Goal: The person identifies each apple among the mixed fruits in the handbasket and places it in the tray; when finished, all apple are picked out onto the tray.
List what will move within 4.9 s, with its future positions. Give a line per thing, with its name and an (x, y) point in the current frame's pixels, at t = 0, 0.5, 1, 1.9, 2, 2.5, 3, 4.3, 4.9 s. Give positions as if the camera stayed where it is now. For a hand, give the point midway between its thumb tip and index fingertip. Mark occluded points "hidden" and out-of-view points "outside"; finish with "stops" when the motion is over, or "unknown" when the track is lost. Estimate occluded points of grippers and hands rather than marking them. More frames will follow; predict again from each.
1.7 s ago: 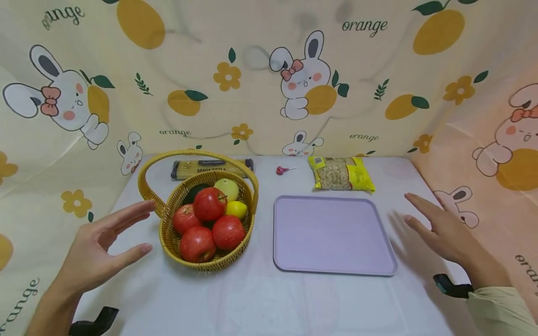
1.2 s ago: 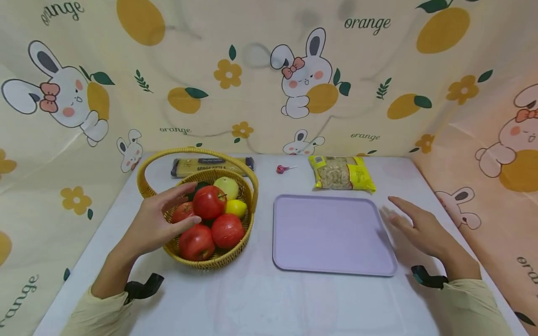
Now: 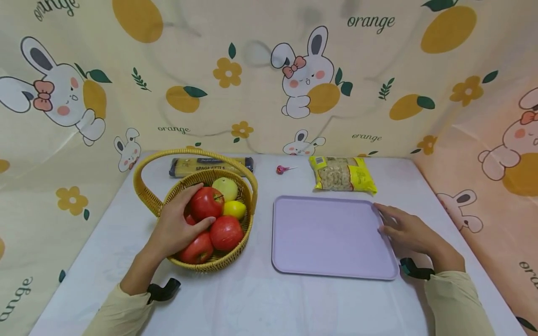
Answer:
red apple: (208, 203) (200, 197) (243, 205) (349, 219) (354, 219) (356, 215) (362, 213) stops
left hand: (214, 202) (208, 197) (248, 205) (357, 216) (361, 216) (365, 214) (366, 212) (282, 247) (235, 231)

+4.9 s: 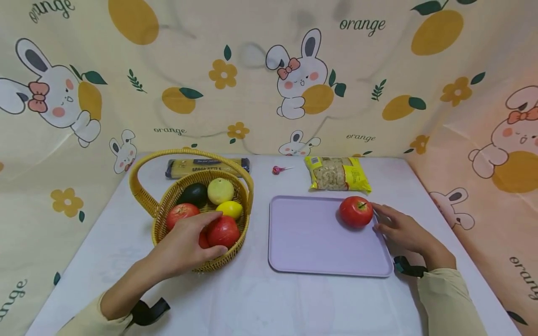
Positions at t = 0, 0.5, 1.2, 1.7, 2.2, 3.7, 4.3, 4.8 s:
red apple: (223, 232) (224, 232) (224, 230) (222, 214) (281, 224) (357, 248) (362, 248) (361, 249)
left hand: (231, 230) (238, 230) (234, 227) (230, 212) (290, 220) (365, 246) (365, 247) (356, 251)

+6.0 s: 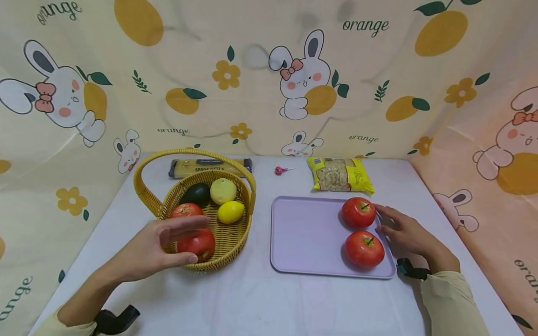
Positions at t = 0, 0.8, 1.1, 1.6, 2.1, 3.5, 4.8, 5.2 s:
red apple: (197, 245) (203, 244) (208, 243) (214, 241) (213, 237) (327, 225) (323, 214) (323, 213)
left hand: (209, 237) (209, 244) (217, 242) (222, 240) (222, 235) (331, 223) (329, 210) (327, 210)

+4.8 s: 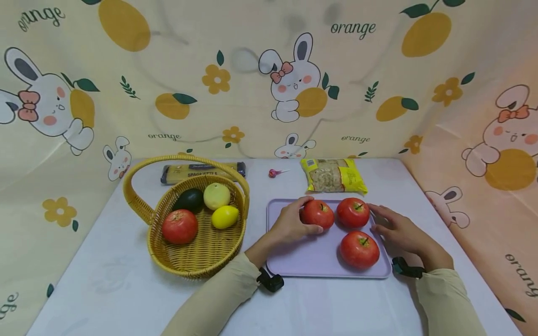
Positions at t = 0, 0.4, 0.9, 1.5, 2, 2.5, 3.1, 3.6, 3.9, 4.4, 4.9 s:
red apple with pale patch: (180, 227) (180, 227) (180, 227) (180, 227) (180, 227) (180, 227) (186, 228) (191, 227) (193, 227) (187, 218) (236, 233)
left hand: (323, 211) (321, 212) (321, 206) (310, 232) (213, 233) (186, 222) (195, 224) (204, 225) (203, 223) (197, 216) (245, 230)

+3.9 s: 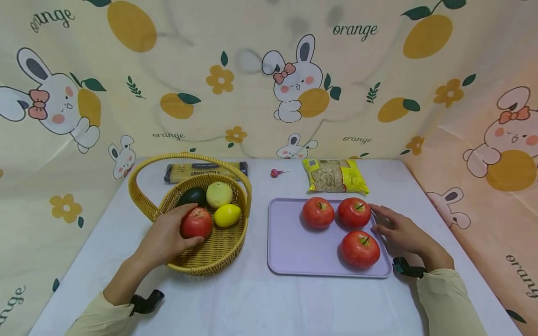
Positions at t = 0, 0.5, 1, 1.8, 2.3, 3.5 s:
red apple with pale patch: (196, 224) (191, 214) (238, 228) (313, 248) (323, 249) (322, 247)
left hand: (205, 221) (200, 213) (247, 228) (324, 246) (335, 247) (331, 244)

